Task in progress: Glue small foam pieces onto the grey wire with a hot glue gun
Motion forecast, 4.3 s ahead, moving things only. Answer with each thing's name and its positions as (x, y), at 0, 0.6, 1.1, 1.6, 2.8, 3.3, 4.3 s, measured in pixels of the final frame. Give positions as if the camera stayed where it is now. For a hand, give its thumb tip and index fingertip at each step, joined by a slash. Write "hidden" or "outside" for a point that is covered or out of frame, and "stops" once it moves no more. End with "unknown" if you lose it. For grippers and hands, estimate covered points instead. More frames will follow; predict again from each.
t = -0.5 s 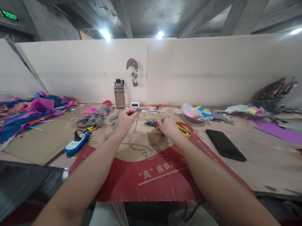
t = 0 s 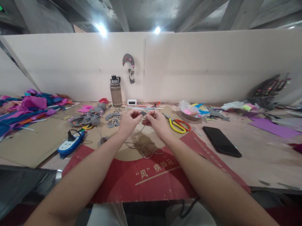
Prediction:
right hand: (146, 114)/(148, 115) (148, 115)/(149, 117) (149, 115)/(148, 117) (148, 114)/(147, 119) (148, 113)/(147, 119) (145, 116)/(146, 121) (147, 114)/(148, 118)

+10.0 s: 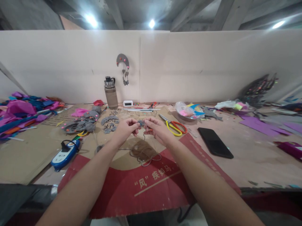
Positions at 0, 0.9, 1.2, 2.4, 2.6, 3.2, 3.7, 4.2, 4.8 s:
blue hot glue gun: hidden hidden hidden (153, 128) (151, 127) (151, 111) (147, 113) (146, 114) (152, 123)
small grey foam piece: (142, 124) (140, 123) (141, 123) (132, 116) (132, 115) (127, 113) stops
left hand: (141, 124)/(140, 126) (140, 124)/(138, 124) (141, 123)/(139, 123) (133, 117)/(131, 116) (133, 117)/(131, 116) (128, 115)/(126, 116) stops
right hand: (145, 122)/(144, 123) (141, 127)/(143, 124) (141, 126)/(143, 124) (157, 120)/(159, 124) (152, 132)/(155, 130) (151, 124)/(152, 114) (148, 124)/(148, 116) (148, 124)/(147, 115) (154, 127)/(156, 125)

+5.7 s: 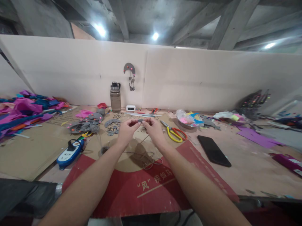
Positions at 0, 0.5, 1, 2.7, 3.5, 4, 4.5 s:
scissors with yellow and red handles: (174, 133) (174, 133) (174, 133) hidden (160, 128) stops
small grey foam piece: (141, 121) (141, 122) (141, 125) (135, 120) stops
left hand: (141, 123)/(140, 122) (141, 123)/(141, 123) (141, 126)/(140, 128) (136, 121)/(134, 122) stops

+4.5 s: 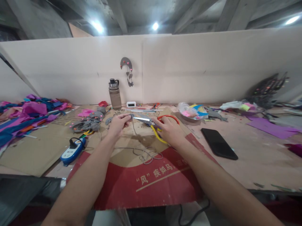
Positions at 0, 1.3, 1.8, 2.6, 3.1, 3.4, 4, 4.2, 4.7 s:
scissors with yellow and red handles: (156, 124) (153, 125) (154, 127) (180, 131) (174, 131) stops
small grey foam piece: (132, 116) (132, 118) (133, 117) (136, 118) (142, 120) (143, 122) stops
left hand: (133, 116)/(132, 116) (133, 118)/(132, 120) (133, 118)/(131, 120) (138, 119)/(137, 119) (143, 122)/(143, 122) (144, 122)/(144, 123) (145, 124)/(144, 124) stops
right hand: (157, 127)/(152, 118) (157, 129)/(151, 120) (157, 128)/(153, 121) (160, 121)/(159, 118) (144, 119)/(145, 120) (145, 121)/(146, 122) (145, 122)/(147, 124) stops

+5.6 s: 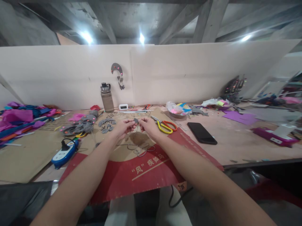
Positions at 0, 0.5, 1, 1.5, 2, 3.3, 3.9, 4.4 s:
blue hot glue gun: (148, 124) (148, 124) (148, 124) (148, 124) (148, 124) (154, 112) (145, 116) (145, 117)
small grey foam piece: (136, 122) (131, 119) (130, 117) (133, 119) (128, 116) (129, 117) stops
left hand: (136, 122)/(136, 122) (131, 120)/(131, 120) (131, 119)/(129, 119) (133, 119)/(131, 121) (128, 117)/(127, 118) (129, 118)/(128, 119) stops
right hand: (138, 120)/(139, 122) (137, 119)/(137, 118) (132, 119)/(130, 119) (139, 116)/(138, 117) unknown

